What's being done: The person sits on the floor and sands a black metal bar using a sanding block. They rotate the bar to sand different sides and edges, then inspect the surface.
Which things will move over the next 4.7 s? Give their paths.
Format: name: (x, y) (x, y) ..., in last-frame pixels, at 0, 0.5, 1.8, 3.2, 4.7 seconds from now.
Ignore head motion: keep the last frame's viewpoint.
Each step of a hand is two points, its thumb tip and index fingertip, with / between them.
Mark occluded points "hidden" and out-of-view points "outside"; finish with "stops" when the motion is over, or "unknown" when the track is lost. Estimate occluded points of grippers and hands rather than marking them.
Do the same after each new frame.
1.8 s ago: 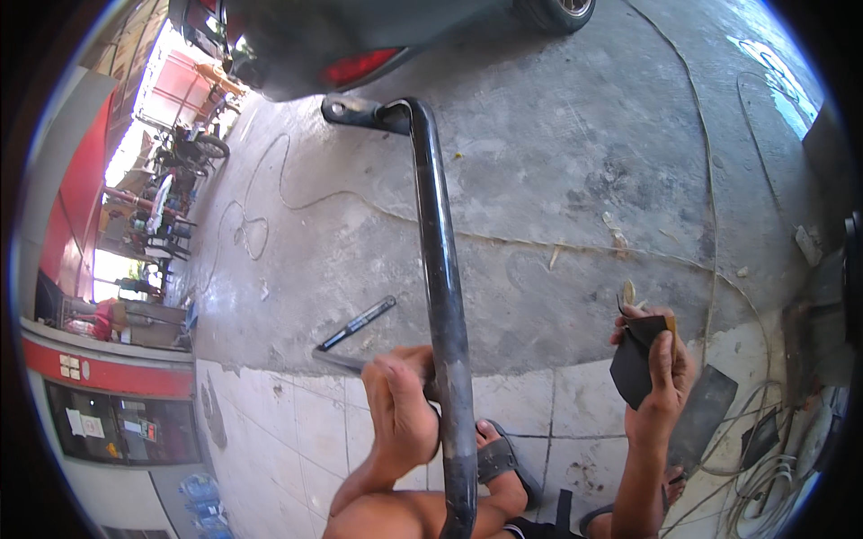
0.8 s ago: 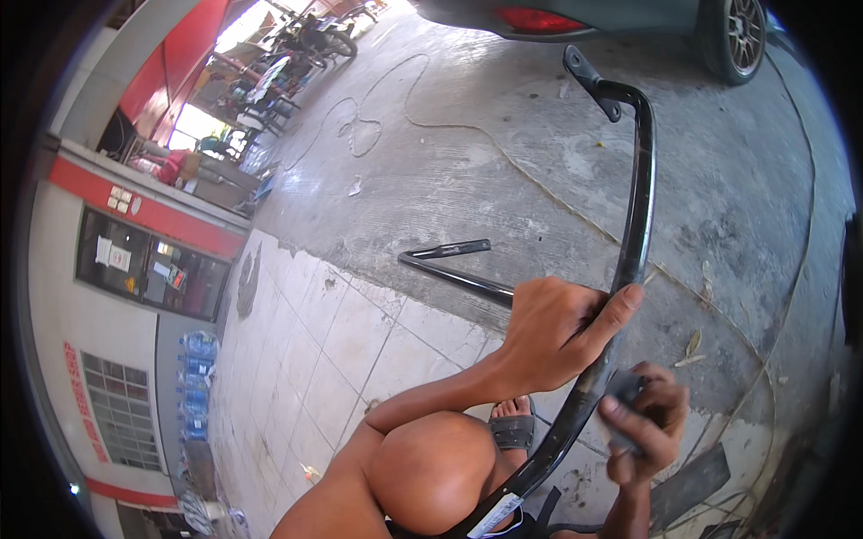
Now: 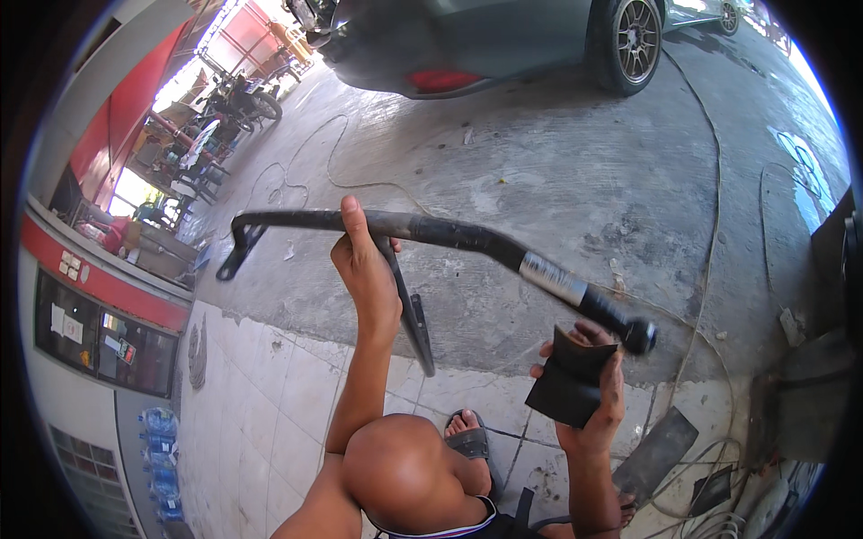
black branched metal bar: (383, 224) (372, 260) (442, 242) (361, 267) (347, 274)
folded dark sandpaper: (572, 377) (588, 358) (484, 279) (419, 283) (398, 292)
left hand: (347, 199)/(387, 233) (329, 263)/(378, 246) (415, 350)/(419, 288) (408, 444)/(390, 420) (429, 437)/(400, 425)
right hand: (619, 358)/(577, 323) (634, 343)/(598, 312) (451, 282)/(473, 244) (393, 315)/(400, 267) (383, 282)/(405, 258)

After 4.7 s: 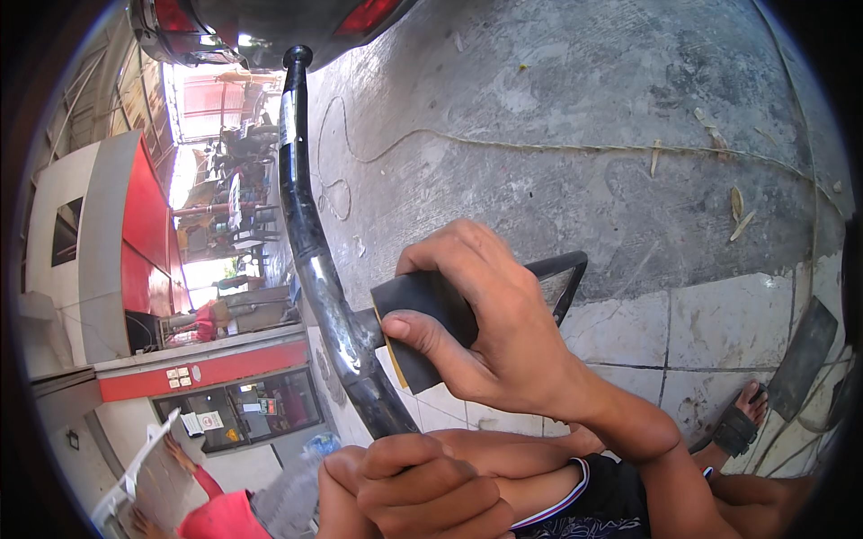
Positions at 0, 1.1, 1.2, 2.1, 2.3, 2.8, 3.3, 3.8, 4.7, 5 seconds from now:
black branched metal bar: (345, 337) (337, 338) (340, 337) (330, 338) (333, 339) (326, 340) (332, 353) (335, 346) (349, 374) (369, 394)
folded dark sandpaper: (423, 327) (414, 341) (416, 340) (396, 339) (406, 333) (392, 341) (389, 354) (397, 323) (517, 330) (548, 329)
left hand: (516, 524)/(481, 507) (520, 515)/(494, 504) (521, 514)/(492, 501) (508, 505)/(482, 496) (512, 510)/(484, 501) (492, 506)/(473, 499) (495, 505)/(474, 498) (460, 502)/(447, 497) (495, 518)/(455, 491) (498, 504)/(468, 478)
right hand: (398, 321)/(407, 275) (384, 338)/(382, 303) (385, 336)/(386, 301) (374, 344)/(398, 338) (381, 323)/(405, 318) (371, 325)/(394, 323) (379, 362)/(396, 346) (378, 297)/(398, 294) (500, 257)/(473, 255) (594, 219)/(521, 275)

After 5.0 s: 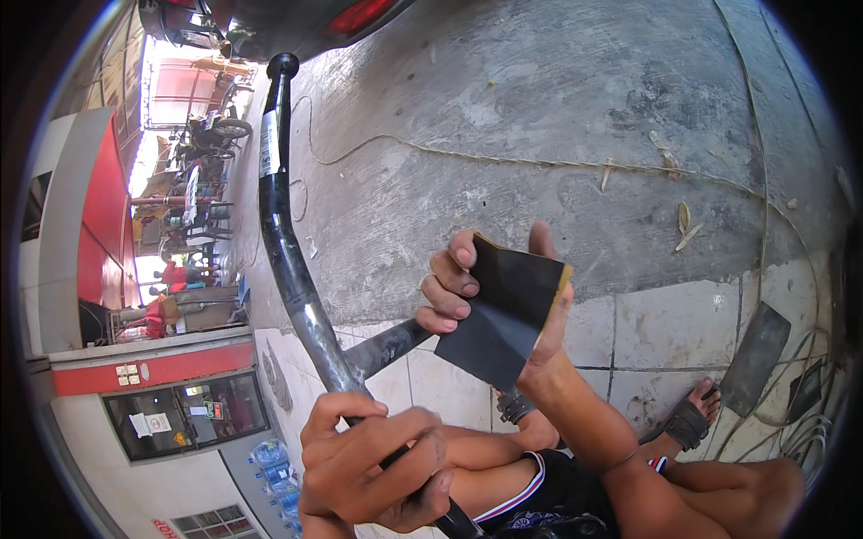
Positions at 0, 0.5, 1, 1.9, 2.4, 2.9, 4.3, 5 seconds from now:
black branched metal bar: (333, 367) (318, 344) (305, 338) (304, 331) (324, 352) (365, 357) (327, 440) (326, 459)
folded dark sandpaper: (503, 310) (481, 371) (417, 322) (458, 390) (418, 340) (432, 336) (426, 423) (411, 440)
left hand: (463, 476)/(430, 453) (454, 410)/(411, 341) (416, 361)/(377, 322) (414, 395)/(413, 366) (338, 364)/(324, 310) (321, 315)/(312, 297) (206, 317)/(241, 338) (198, 342)/(232, 363)
right hand: (546, 216)/(480, 258) (600, 352)/(483, 313) (422, 395)/(432, 248) (445, 374)/(407, 347) (385, 331)/(398, 307) (396, 335)/(402, 315) (382, 430)/(398, 410) (371, 448)/(381, 428)

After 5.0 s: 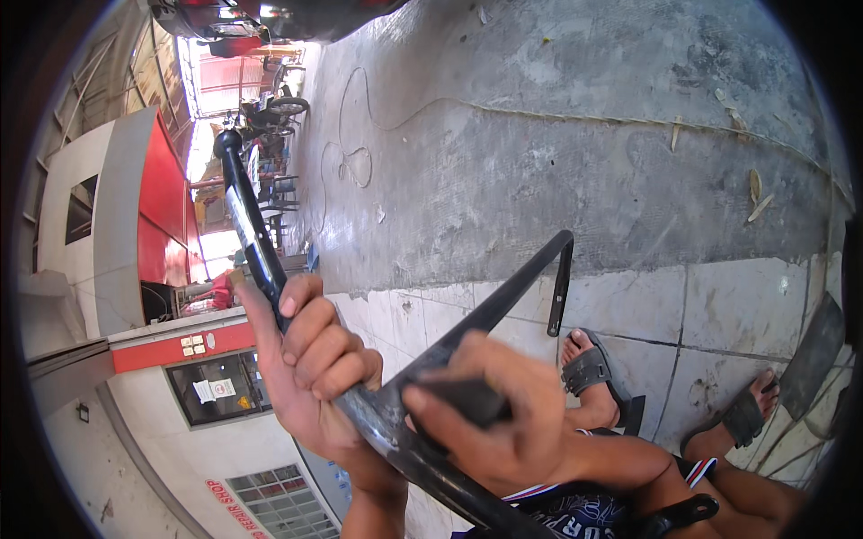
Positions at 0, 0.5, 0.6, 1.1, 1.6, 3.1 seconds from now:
folded dark sandpaper: (461, 403) (449, 384) (447, 391) (439, 396) (440, 378) (450, 400)
left hand: (246, 297)/(275, 316) (243, 297)/(273, 314) (245, 296)/(273, 316) (244, 299)/(271, 315) (246, 299)/(271, 312) (238, 329)/(267, 338)
right hand: (417, 409)/(429, 387) (407, 391)/(418, 374) (411, 397)/(430, 386) (402, 398)/(417, 381) (406, 405)/(409, 381) (399, 408)/(418, 398)

